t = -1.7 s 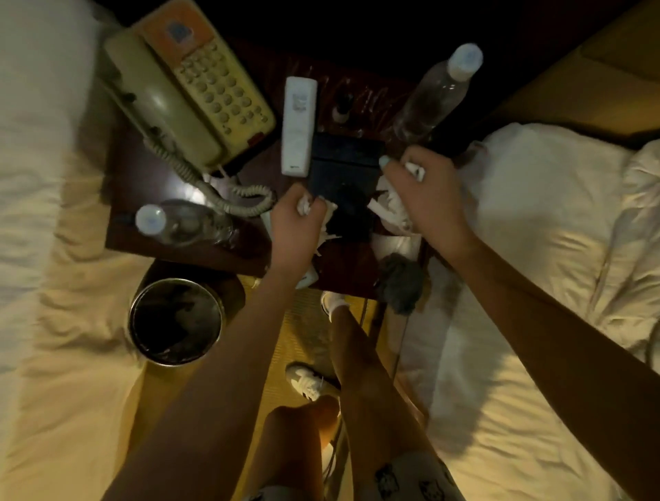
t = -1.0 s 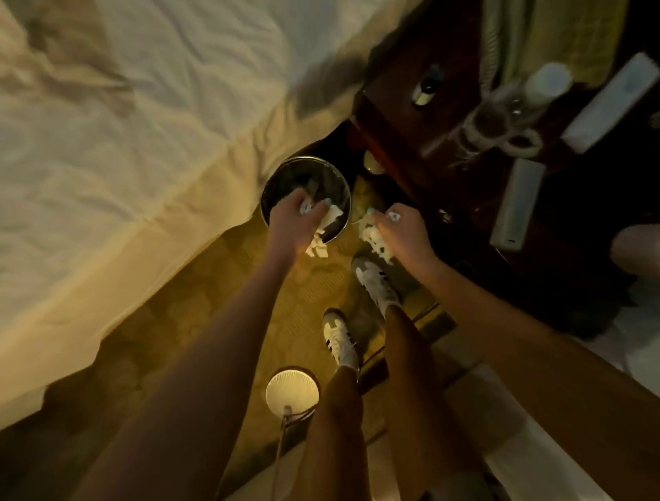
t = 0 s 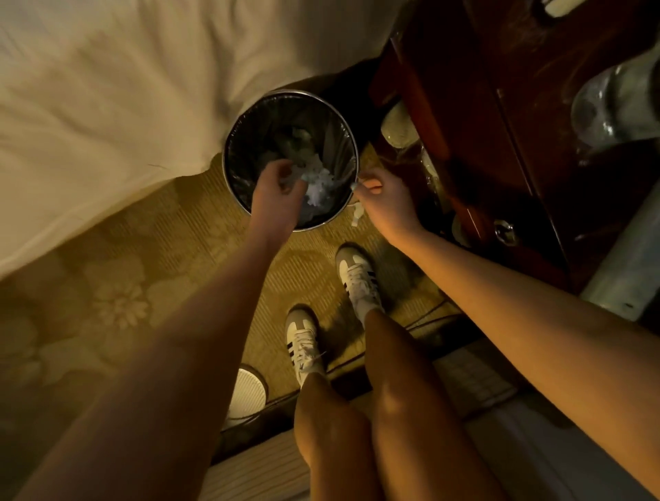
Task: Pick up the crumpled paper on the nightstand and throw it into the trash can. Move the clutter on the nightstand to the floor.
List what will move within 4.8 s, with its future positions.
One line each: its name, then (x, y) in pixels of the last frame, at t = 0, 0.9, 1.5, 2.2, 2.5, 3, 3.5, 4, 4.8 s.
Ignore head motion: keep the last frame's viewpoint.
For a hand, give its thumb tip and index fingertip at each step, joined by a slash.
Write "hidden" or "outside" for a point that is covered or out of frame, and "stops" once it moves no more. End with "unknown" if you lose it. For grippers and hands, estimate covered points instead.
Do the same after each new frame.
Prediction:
small white paper scrap: (357, 213) (358, 213) (365, 230) (323, 182) hidden hidden hidden hidden (326, 178)
slim gray remote control: (629, 263) (629, 263) (629, 263) (629, 263) (629, 263) (629, 263) (656, 233) (652, 227) (261, 330)
pink cup: outside outside outside outside outside outside outside outside (382, 319)
left hand: (303, 176)/(290, 161) (334, 238)/(325, 227) (325, 250)/(322, 245) (257, 188)/(250, 176) (376, 194)/(364, 171) (648, 293)/(600, 236) outside/(602, 235) outside/(593, 239) (290, 372)/(243, 351)
right hand: (355, 185)/(356, 177) (353, 222)/(360, 210) (363, 237)/(364, 239) (315, 197)/(318, 176) (474, 236)/(479, 204) outside outside outside (355, 359)/(413, 282)

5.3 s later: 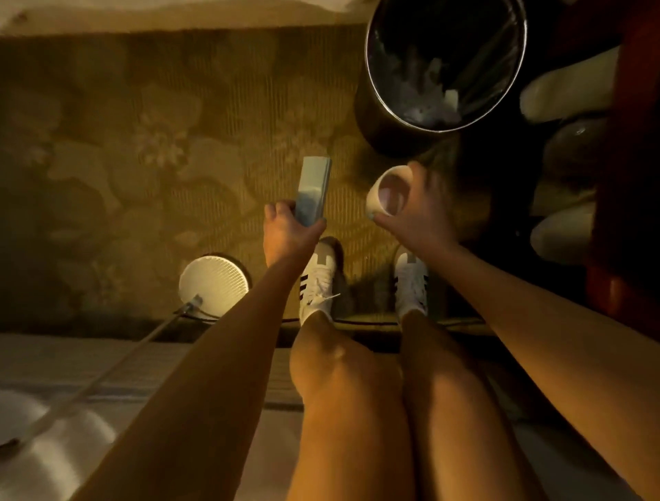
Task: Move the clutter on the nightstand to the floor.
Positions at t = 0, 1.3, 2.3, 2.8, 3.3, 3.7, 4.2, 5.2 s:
slim gray remote control: (312, 190) (353, 193) stops
pink cup: (392, 193) (401, 183) stops
left hand: (323, 218)/(293, 203) (374, 161)/(340, 138) outside outside outside outside outside outside
right hand: (371, 212)/(408, 163) (395, 194)/(416, 153) outside outside outside outside outside outside

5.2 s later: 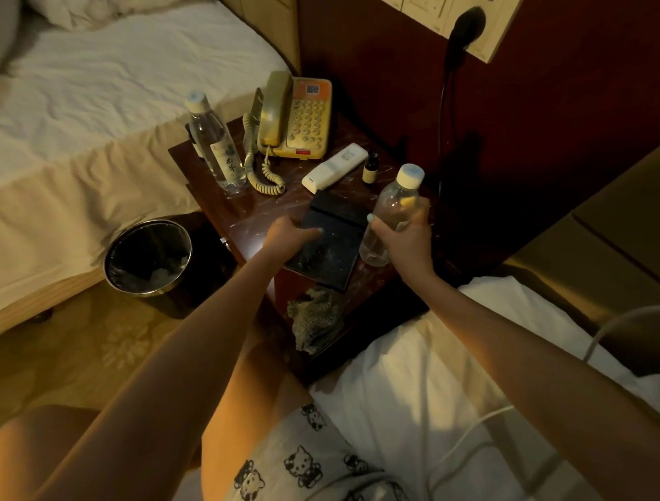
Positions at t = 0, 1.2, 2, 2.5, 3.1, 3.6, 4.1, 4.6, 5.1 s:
black notepad holder: (328, 241) (37, 254) (58, 374) (119, 366) stops
clear water bottle with white cap: (390, 217) (101, 206) (73, 316) (126, 318) (133, 326) stops
left hand: (322, 230)/(312, 233) outside (3, 399)/(5, 394) (87, 382)/(83, 380) (83, 364)/(73, 369) outside (96, 223)/(67, 203) (265, 187)/(247, 165) (328, 179)/(304, 149)
right hand: (370, 218)/(403, 196) (47, 219)/(103, 166) (54, 328)/(73, 297) (111, 326)/(133, 301) (102, 355)/(129, 313) (8, 277)/(15, 237) (159, 228)/(164, 179) (359, 184)/(371, 154) (373, 172)/(398, 145)

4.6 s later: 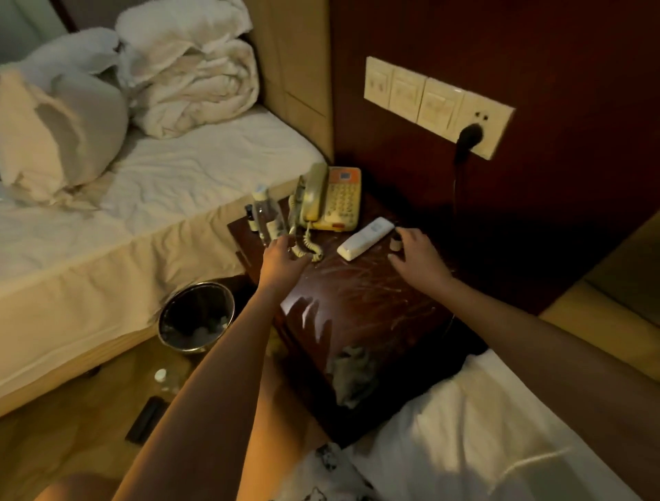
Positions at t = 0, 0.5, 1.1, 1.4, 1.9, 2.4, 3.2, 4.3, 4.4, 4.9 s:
white remote control: (365, 239) (365, 239) (369, 235) (369, 234) (360, 234) (364, 255) (346, 239) outside outside (43, 423)
small dark bottle with pale label: (396, 241) (396, 241) (392, 238) (395, 237) (398, 211) (403, 233) (407, 216) (76, 306) (63, 324) (86, 365)
left hand: (311, 255)/(297, 238) (361, 247)/(340, 223) (360, 251)/(346, 239) (362, 250)/(347, 238) (351, 237)/(340, 240) (369, 264)/(338, 252) (349, 250)/(342, 265) outside outside (48, 431)/(42, 444)
right hand: (389, 252)/(399, 228) (400, 241)/(420, 218) (390, 246)/(397, 232) (390, 243)/(397, 232) (390, 218)/(398, 211) (397, 238)/(404, 236) (400, 225)/(407, 220) (84, 316)/(90, 302) (70, 334)/(76, 320) (83, 377)/(88, 360)

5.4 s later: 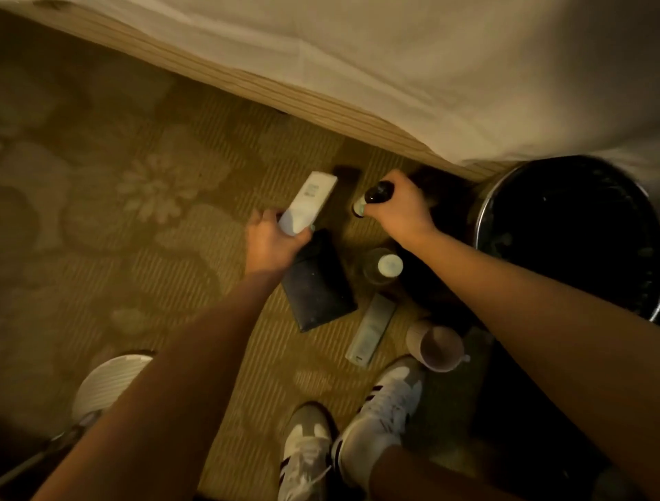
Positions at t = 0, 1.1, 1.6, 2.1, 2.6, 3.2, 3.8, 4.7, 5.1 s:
white remote control: (307, 204) (320, 198) stops
small dark bottle with pale label: (372, 198) (351, 215) stops
small dark bottle with patterned cap: hidden hidden hidden hidden hidden outside hidden hidden (233, 342)
left hand: (311, 229)/(282, 214) (364, 189)/(329, 146) unknown
right hand: (363, 206)/(377, 192) (393, 195)/(415, 153) unknown

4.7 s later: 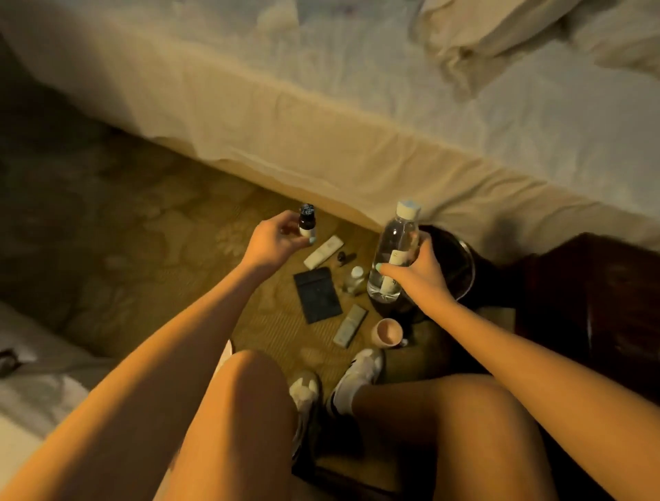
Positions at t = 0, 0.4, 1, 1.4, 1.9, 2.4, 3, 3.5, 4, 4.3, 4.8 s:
small dark bottle with patterned cap: (307, 223) (284, 281) (289, 306) (287, 315) (289, 318) (289, 318) (289, 318) hidden hidden hidden hidden
clear water bottle with white cap: (395, 253) (339, 294) (320, 318) (317, 331) (324, 334) (320, 334) (320, 334) hidden hidden hidden hidden
left hand: (314, 241)/(307, 225) (290, 293)/(283, 280) (292, 315)/(287, 307) (294, 323)/(288, 314) (285, 331)/(274, 312) (292, 299)/(278, 279) (400, 216)/(388, 176) outside/(650, 264) outside outside outside
right hand: (377, 266)/(404, 235) (325, 302)/(348, 278) (309, 324)/(330, 311) (304, 343)/(325, 326) (311, 342)/(332, 326) (318, 314)/(349, 292) (451, 237)/(486, 199) outside outside outside outside

